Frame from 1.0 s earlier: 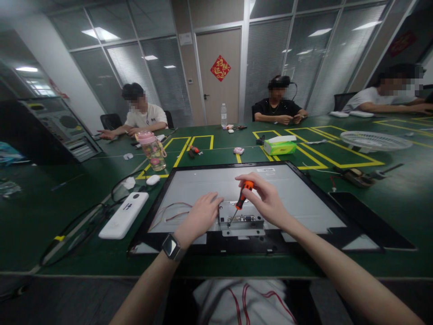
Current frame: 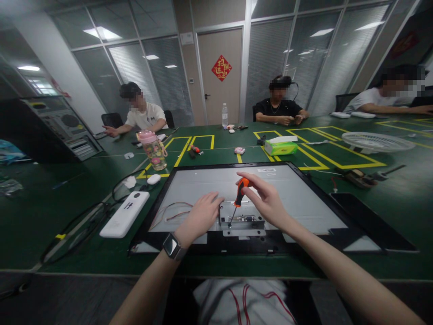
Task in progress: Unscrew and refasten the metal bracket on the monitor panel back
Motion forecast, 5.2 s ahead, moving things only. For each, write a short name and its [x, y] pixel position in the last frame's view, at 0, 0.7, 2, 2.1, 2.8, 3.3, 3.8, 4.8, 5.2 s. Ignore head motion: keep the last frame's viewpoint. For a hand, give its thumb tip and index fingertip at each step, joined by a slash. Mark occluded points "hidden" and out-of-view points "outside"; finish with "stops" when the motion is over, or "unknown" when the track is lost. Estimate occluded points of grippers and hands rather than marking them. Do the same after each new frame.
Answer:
orange and black screwdriver: [239, 198] [239, 199] [257, 195] [257, 191] [255, 189] [256, 199] [259, 198] [263, 197] [264, 198]
right hand: [244, 189]/[237, 174] [244, 190]/[237, 180] [254, 183]/[252, 175] [253, 185]/[250, 177] [250, 188]/[247, 181] [254, 189]/[247, 182] [269, 183]/[259, 180] [270, 182]/[263, 177] [273, 180]/[264, 178]

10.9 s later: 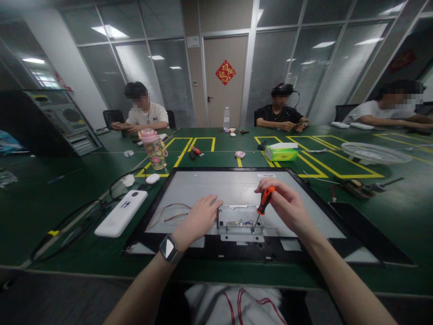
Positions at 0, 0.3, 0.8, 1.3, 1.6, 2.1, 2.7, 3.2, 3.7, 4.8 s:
right hand: [271, 191]/[263, 190] [274, 187]/[264, 187] [275, 189]/[265, 189] [275, 187]/[264, 185] [270, 192]/[264, 188] [266, 190]/[261, 184] [267, 191]/[264, 188] [265, 195]/[262, 191] [261, 196]/[260, 185] [270, 194]/[265, 192]

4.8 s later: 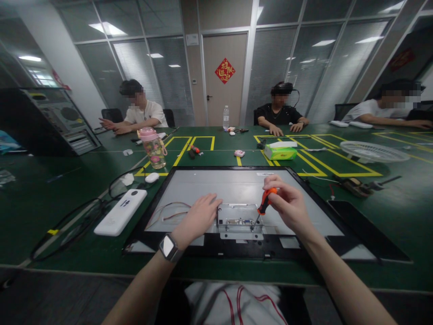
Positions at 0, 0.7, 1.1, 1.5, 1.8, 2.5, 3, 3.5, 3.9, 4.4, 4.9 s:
right hand: [268, 193]/[263, 190] [273, 186]/[262, 185] [271, 188]/[261, 182] [271, 192]/[265, 193] [271, 190]/[262, 189] [266, 191]/[262, 188] [266, 192]/[262, 186] [272, 187]/[262, 183] [271, 189]/[262, 183] [271, 191]/[263, 186] [274, 190]/[265, 187]

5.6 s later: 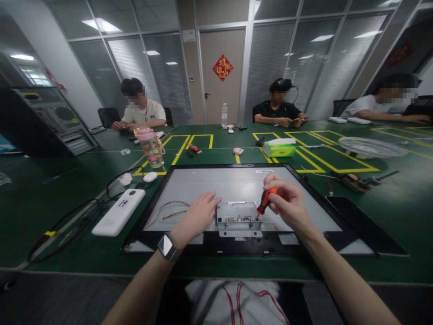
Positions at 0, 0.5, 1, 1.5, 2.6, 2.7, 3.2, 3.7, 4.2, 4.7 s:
right hand: [268, 194]/[263, 189] [266, 196]/[262, 190] [265, 194]/[264, 189] [264, 193]/[259, 187] [266, 189]/[260, 185] [268, 187]/[259, 181] [269, 187]/[258, 181] [270, 189]/[257, 182] [263, 192]/[260, 184] [268, 195]/[259, 191]

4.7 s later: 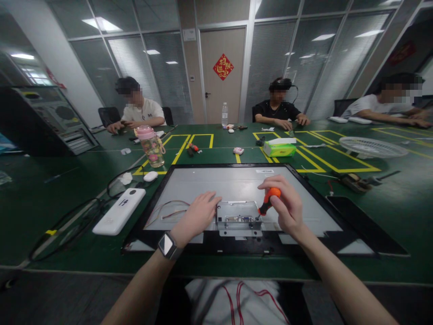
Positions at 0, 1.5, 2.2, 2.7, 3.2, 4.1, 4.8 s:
right hand: [269, 195]/[260, 191] [267, 186]/[260, 180] [267, 188]/[260, 181] [264, 189]/[260, 182] [266, 187]/[260, 182] [271, 185]/[260, 175] [264, 190]/[260, 181]

